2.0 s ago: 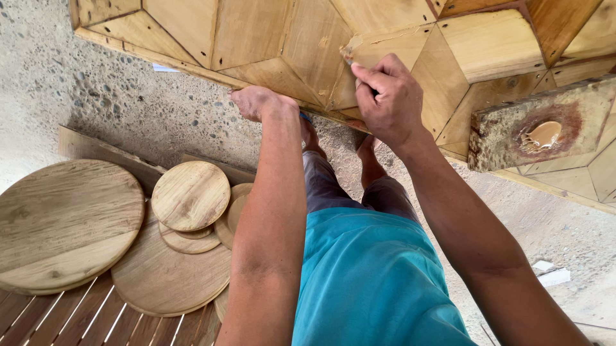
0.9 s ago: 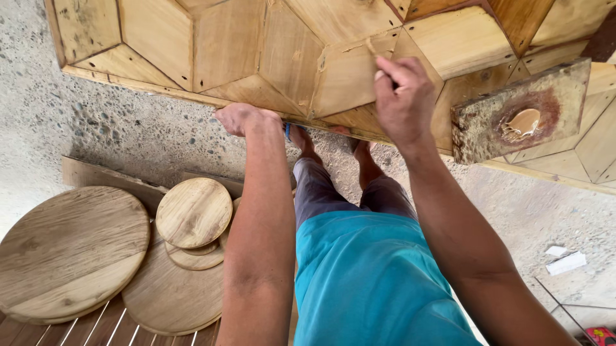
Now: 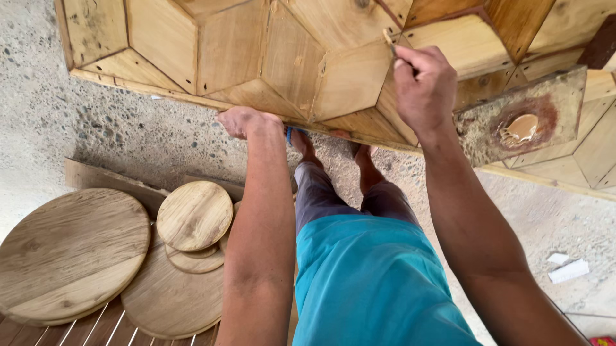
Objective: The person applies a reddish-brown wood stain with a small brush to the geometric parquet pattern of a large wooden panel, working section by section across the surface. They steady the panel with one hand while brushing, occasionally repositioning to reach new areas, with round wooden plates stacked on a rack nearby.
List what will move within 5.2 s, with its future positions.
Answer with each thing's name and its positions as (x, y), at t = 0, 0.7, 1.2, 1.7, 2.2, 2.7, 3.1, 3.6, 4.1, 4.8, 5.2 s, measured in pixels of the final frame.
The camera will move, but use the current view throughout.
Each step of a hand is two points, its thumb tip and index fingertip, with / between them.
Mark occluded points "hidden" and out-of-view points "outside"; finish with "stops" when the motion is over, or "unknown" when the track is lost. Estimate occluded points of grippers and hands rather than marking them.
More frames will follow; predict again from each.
thin metal putty blade: (393, 48) (386, 65) (381, 21) (397, 6) outside outside outside outside (396, 4) (401, 16) (400, 15)
left hand: (218, 115)/(231, 105) (228, 105)/(244, 106) (216, 114)/(229, 103) (209, 121)/(217, 114) (216, 113)/(219, 100) (215, 111)/(220, 94) (218, 113)/(225, 97) (214, 111)/(222, 90) (216, 105)/(224, 102) (219, 106)/(228, 97) (220, 106)/(229, 100)
right hand: (400, 59)/(396, 51) (399, 76)/(393, 62) (392, 35)/(386, 16) unknown

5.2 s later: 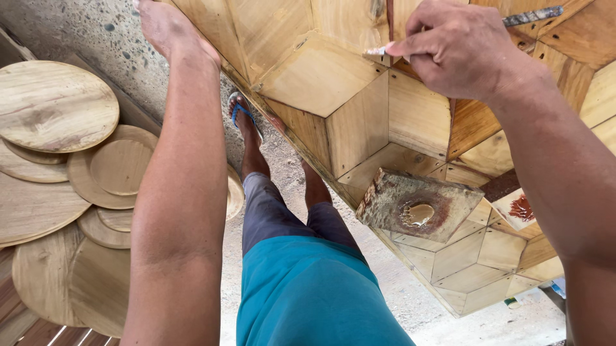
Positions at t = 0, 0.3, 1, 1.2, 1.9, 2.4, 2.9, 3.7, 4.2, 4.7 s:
thin metal putty blade: (382, 51) (386, 38) (398, 80) (389, 71) (377, 76) (386, 75) (365, 78) (365, 80) (339, 76) (369, 62)
left hand: outside outside outside outside outside outside outside (166, 44)/(147, 47) (166, 47)/(150, 52) (157, 33)/(133, 22)
right hand: (414, 49)/(399, 54) (419, 38)/(404, 42) (413, 99)/(407, 86) (408, 89)/(398, 82) (396, 88)/(387, 84) (397, 98)/(391, 85) (360, 100)/(364, 88) (359, 97)/(359, 86) (348, 101)/(348, 85) (371, 87)/(371, 72)

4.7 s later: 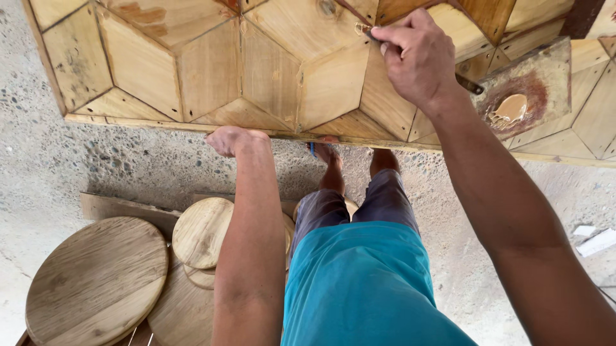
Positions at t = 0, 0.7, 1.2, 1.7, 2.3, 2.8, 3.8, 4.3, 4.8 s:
thin metal putty blade: (369, 32) (375, 36) (375, 37) (371, 40) (378, 40) (397, 68) (492, 132) (383, 63) (399, 47)
left hand: (231, 142)/(218, 148) (243, 133)/(223, 144) (246, 140)/(239, 148) (238, 138)/(234, 149) (239, 134)/(234, 146) (229, 138)/(218, 146) (232, 135)/(232, 144) (218, 116)/(226, 112) (212, 124)/(217, 116)
right hand: (385, 46)/(376, 36) (385, 52)/(379, 45) (390, 49)/(381, 43) (381, 53)/(377, 49) (393, 53)/(385, 44) (408, 79)/(404, 68) (491, 148)/(493, 136) (391, 79)/(387, 68) (411, 57)/(402, 47)

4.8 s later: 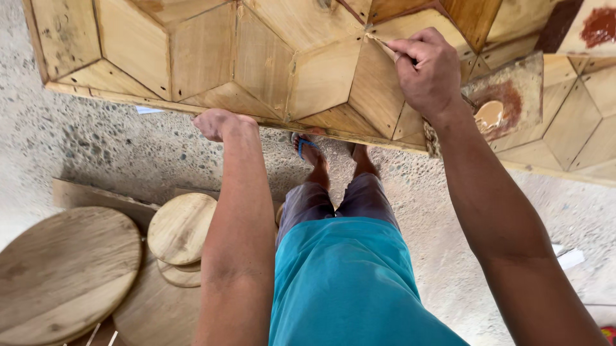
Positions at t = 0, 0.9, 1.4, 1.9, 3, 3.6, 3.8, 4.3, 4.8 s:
thin metal putty blade: (386, 46) (372, 57) (376, 53) (380, 65) (365, 96) (367, 98) (367, 88) (369, 87) (372, 86)
right hand: (396, 56)/(389, 46) (398, 57)/(386, 54) (395, 62)/(384, 60) (396, 74)/(385, 71) (385, 85)/(375, 93) (381, 95)/(379, 99) (384, 88)/(378, 90) (387, 92)/(381, 90) (394, 91)/(385, 89)

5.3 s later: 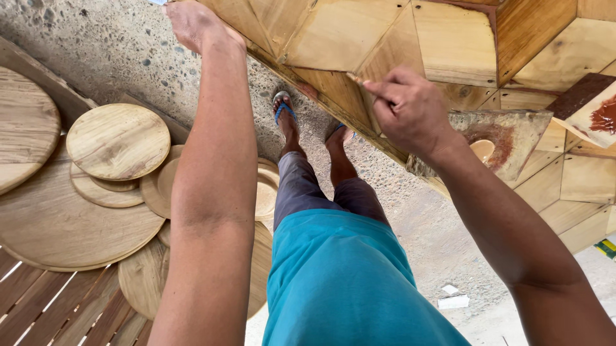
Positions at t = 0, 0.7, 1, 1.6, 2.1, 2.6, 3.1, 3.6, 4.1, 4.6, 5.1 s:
thin metal putty blade: (359, 81) (472, 179) (463, 178) (411, 41) (410, 19) (410, 19) (414, 21) (402, 25) (443, 28) (433, 4) outside
left hand: (170, 5)/(186, 6) (203, 33)/(189, 41) (197, 41)/(183, 42) outside (163, 8)/outside (166, 8)/(183, 6) (166, 9)/outside (165, 7)/(182, 5) (165, 10)/outside (167, 8)/outside (164, 11)/(189, 5)
right hand: (383, 92)/(373, 89) (473, 192)/(479, 179) (458, 194)/(464, 184) (416, 63)/(418, 46) (420, 38)/(413, 29) (423, 37)/(419, 27) (422, 35)/(419, 23) (417, 42)/(411, 31) (449, 40)/(442, 27) (447, 23)/(443, 7) (429, 22)/(429, 8)

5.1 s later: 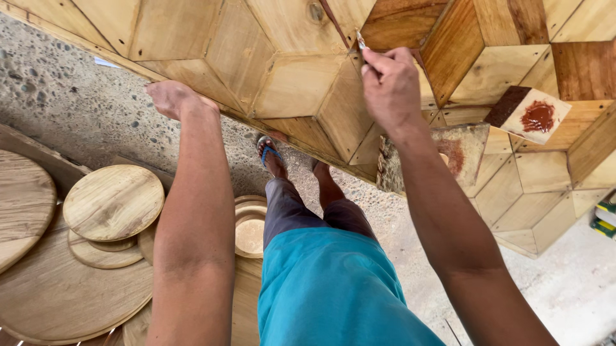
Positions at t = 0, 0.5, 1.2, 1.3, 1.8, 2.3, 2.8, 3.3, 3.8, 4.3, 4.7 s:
thin metal putty blade: (363, 44) (382, 39) (373, 43) (372, 38) (374, 27) (380, 20) (376, 46) (380, 27) (369, 53) (366, 50) (368, 56)
left hand: (145, 89)/(166, 79) (146, 87)/(160, 78) (143, 87)/(155, 73) (143, 87)/(157, 71) (141, 87)/(153, 77) (141, 88)/(151, 86) (141, 88)/(152, 78) (143, 91)/(156, 77) (140, 88)/(152, 75) (144, 89)/(155, 75) (143, 90)/(154, 80)
right hand: (370, 66)/(367, 54) (390, 50)/(385, 41) (401, 37)/(388, 44) (401, 36)/(387, 42) (402, 24)/(393, 32) (407, 14)/(396, 25) (394, 42)/(387, 44) (401, 35)/(387, 37) (391, 50)/(384, 49) (383, 58)/(378, 56) (389, 57)/(382, 57)

